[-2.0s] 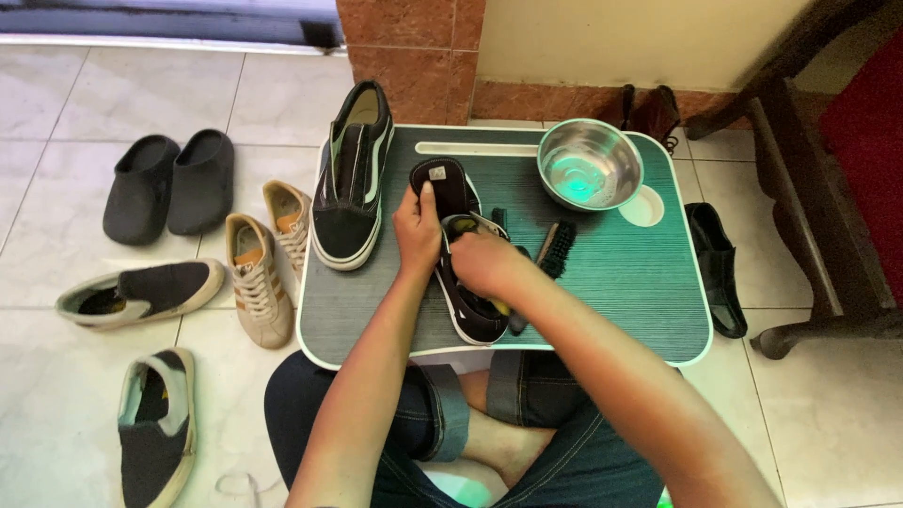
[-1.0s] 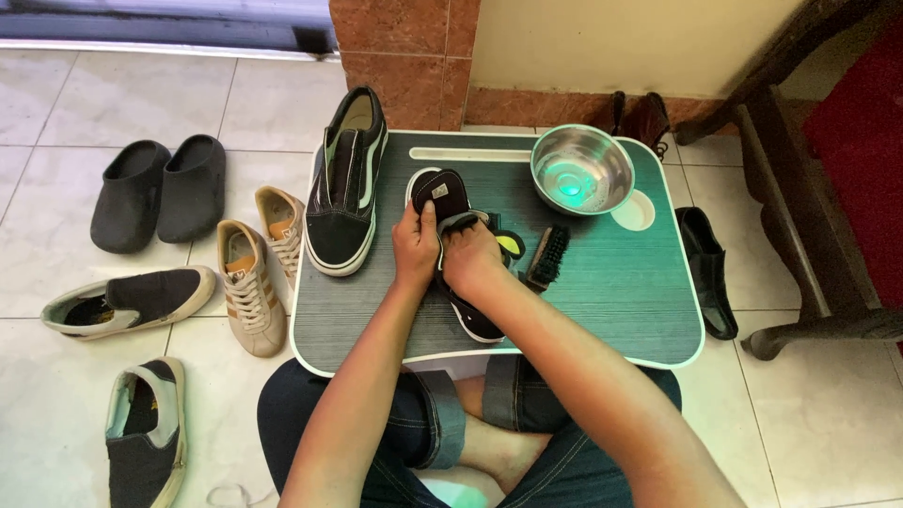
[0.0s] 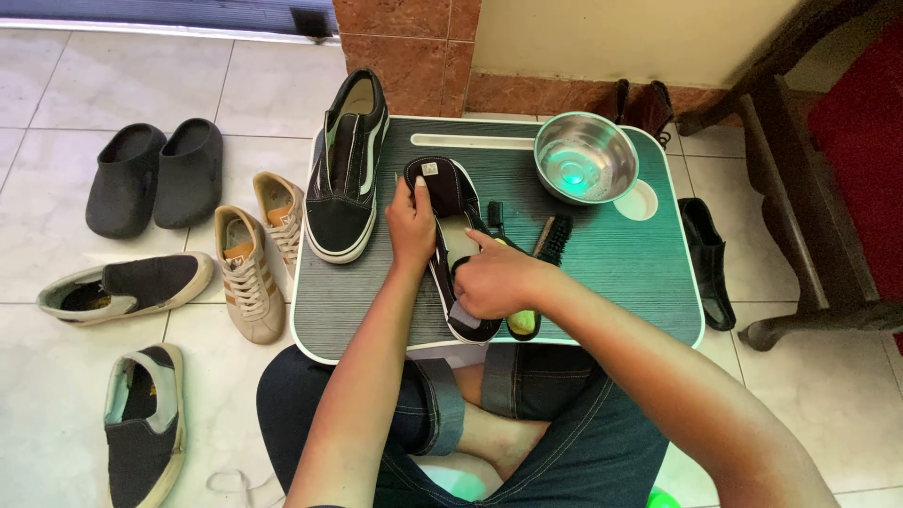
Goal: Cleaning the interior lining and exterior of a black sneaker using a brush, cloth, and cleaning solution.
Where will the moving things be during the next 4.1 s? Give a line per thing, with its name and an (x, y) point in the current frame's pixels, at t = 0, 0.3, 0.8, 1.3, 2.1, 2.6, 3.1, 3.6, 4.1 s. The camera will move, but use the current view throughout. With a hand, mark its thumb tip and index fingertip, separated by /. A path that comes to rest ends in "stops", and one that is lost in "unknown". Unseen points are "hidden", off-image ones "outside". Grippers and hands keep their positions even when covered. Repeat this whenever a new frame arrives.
yellow and grey cloth: (498, 301) (544, 263) (601, 273) (616, 294) stops
black toothbrush: (499, 231) (499, 231) (499, 231) (499, 231) (522, 259) (603, 226) (604, 174) (592, 184) (603, 186)
left hand: (418, 181)/(427, 194) (415, 183)/(424, 188) (438, 188)/(437, 191) (425, 271)/(427, 252) (439, 287)/(422, 251) stops
right hand: (465, 294)/(484, 304) (580, 265)/(545, 269) (593, 273)/(587, 253) (488, 283)/(485, 269) (508, 292)/(519, 285) (601, 265)/(607, 261) (606, 192)/(619, 189) (601, 200)/(610, 200) (610, 203)/(619, 201)

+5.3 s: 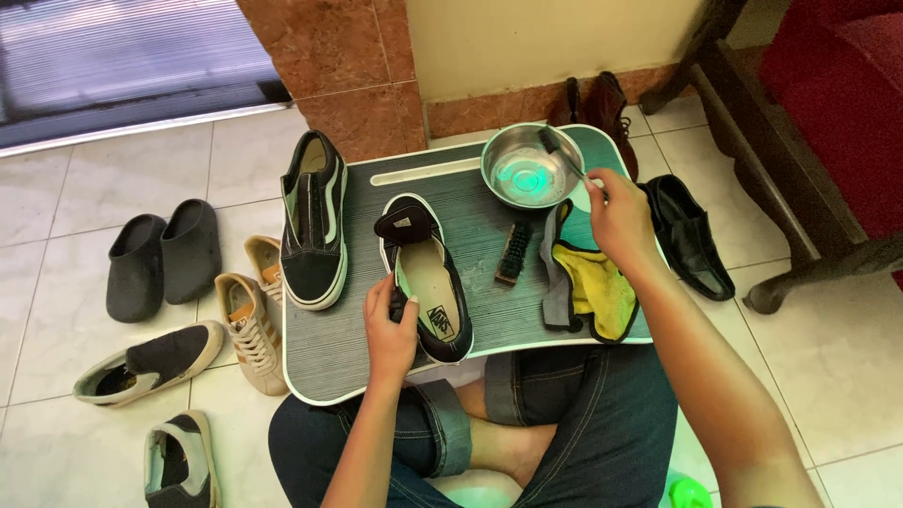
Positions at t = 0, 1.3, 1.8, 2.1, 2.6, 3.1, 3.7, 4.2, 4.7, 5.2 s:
black toothbrush: (570, 162) (425, 299) (425, 285) (457, 321) (439, 286) (443, 293) (438, 280) (440, 296) (445, 315) (449, 325)
left hand: (417, 301)/(398, 275) (392, 293)/(398, 273) (387, 292)/(414, 296) (387, 300)/(404, 292) (399, 290)/(394, 266) (402, 278)/(413, 269) (402, 274)/(408, 262) (402, 287)/(399, 258) stops
right hand: (588, 184)/(587, 179) (434, 311)/(436, 316) (452, 318)/(436, 300) (476, 350)/(468, 326) (456, 314)/(455, 295) (461, 314)/(451, 303) (457, 296)/(451, 291) (460, 321)/(455, 305) (470, 347)/(461, 330) (465, 350)/(453, 335)

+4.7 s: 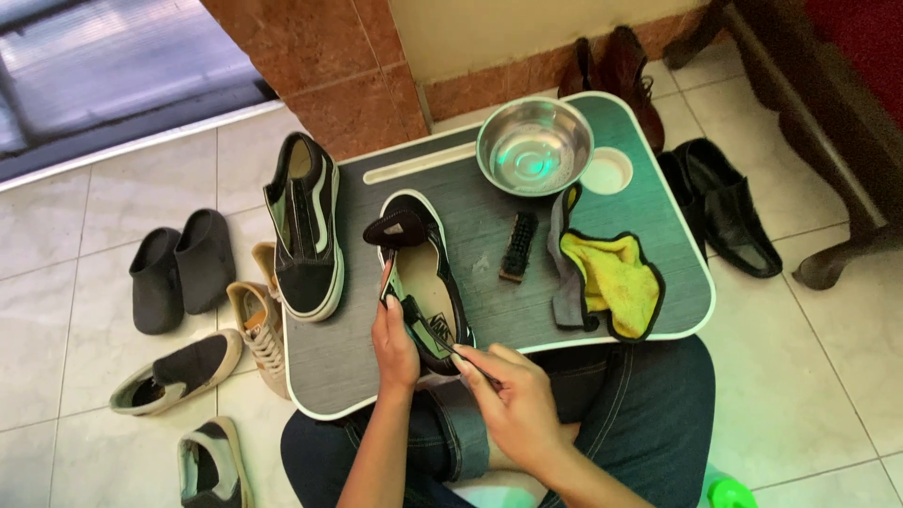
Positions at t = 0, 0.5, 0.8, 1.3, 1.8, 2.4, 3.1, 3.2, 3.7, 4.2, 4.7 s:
black toothbrush: (435, 336) (442, 345) (416, 285) (420, 300) (425, 329) (426, 319) (412, 301) (405, 281) (407, 294) (417, 323) (434, 352)
right hand: (462, 371)/(452, 351) (458, 372)/(446, 355) (434, 305)/(426, 293) (435, 319)/(430, 305) (446, 349)/(436, 336) (443, 344)/(433, 325) (423, 330)/(422, 317) (415, 304)/(416, 283) (419, 323)/(421, 318) (440, 351)/(427, 333) (464, 382)/(443, 360)

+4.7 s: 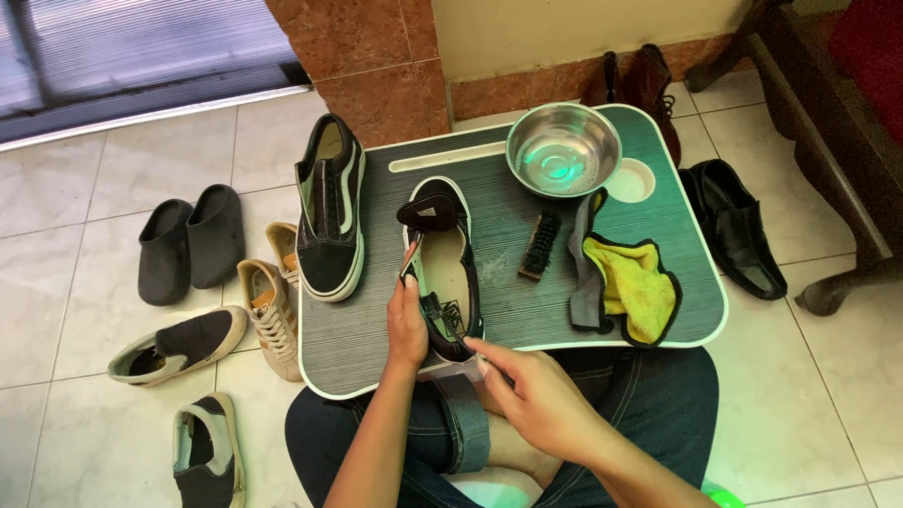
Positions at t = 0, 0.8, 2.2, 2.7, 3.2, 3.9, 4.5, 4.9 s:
black toothbrush: (457, 336) (437, 286) (433, 310) (433, 318) (451, 327) (450, 321) (466, 347) (443, 307)
right hand: (487, 366)/(464, 345) (452, 318)/(440, 294) (438, 335)/(448, 333) (448, 355)/(453, 349) (468, 364)/(471, 363) (467, 340)/(484, 357) (499, 372)/(513, 382) (456, 326)/(467, 344)

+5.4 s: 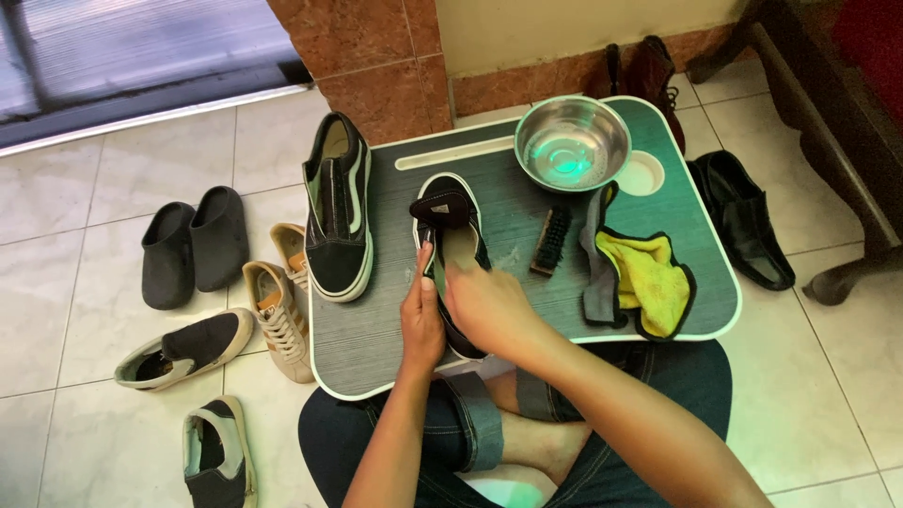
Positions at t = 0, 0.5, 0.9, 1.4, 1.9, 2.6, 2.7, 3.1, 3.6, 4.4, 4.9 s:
yellow and grey cloth: (636, 274) (636, 274) (636, 274) (631, 258) (750, 284) (687, 289) (682, 285) (701, 338) (599, 325) (444, 254) (445, 253)
black toothbrush: (443, 268) (562, 277) (519, 267) stops
left hand: (429, 281)/(432, 250) (429, 277)/(431, 246) (428, 278)/(431, 246) (427, 275)/(428, 243) (427, 273)/(429, 241) (425, 273)/(426, 242) (425, 272)/(427, 241) (428, 272)/(427, 241) (445, 278)/(427, 241) (427, 277)/(442, 275) (432, 269)/(440, 269)
right hand: (453, 291)/(460, 280) (578, 321)/(577, 317) (519, 301)/(536, 300) (609, 276)/(634, 279) outside/(843, 255) (738, 288)/(717, 270) (702, 307)/(691, 290) (736, 352)/(714, 321) (601, 337)/(603, 305) (414, 236)/(419, 242) (417, 241)/(421, 253)

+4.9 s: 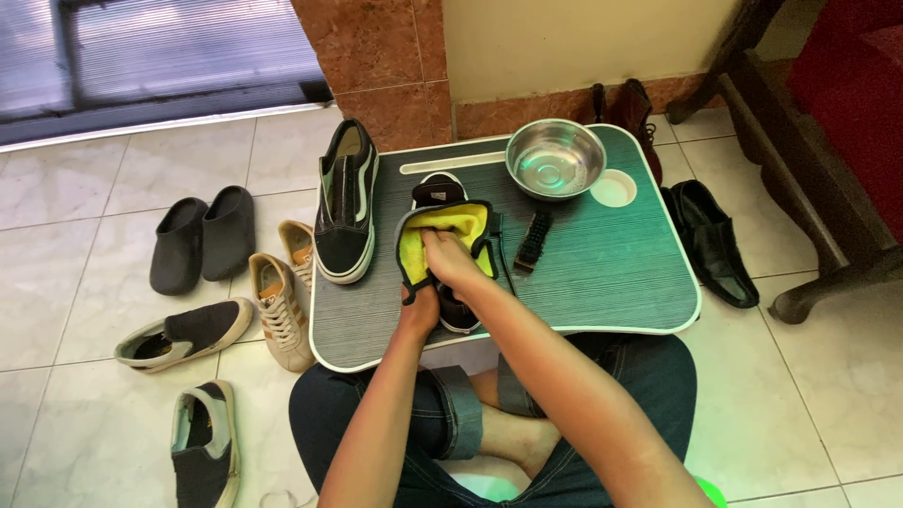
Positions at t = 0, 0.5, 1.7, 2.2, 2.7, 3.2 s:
yellow and grey cloth: (442, 240) (442, 249) (447, 235) (454, 248) (470, 233) (442, 241)
left hand: (428, 259)/(435, 263) (424, 257)/(435, 241) (427, 274)/(435, 283) (455, 263)/(431, 224) (429, 255)/(433, 226) (438, 267)/(433, 239)
right hand: (417, 228)/(419, 244) (425, 256)/(425, 271) (430, 215)/(424, 231) (418, 236)/(419, 260) (461, 242)/(469, 267) (432, 223)/(428, 232)

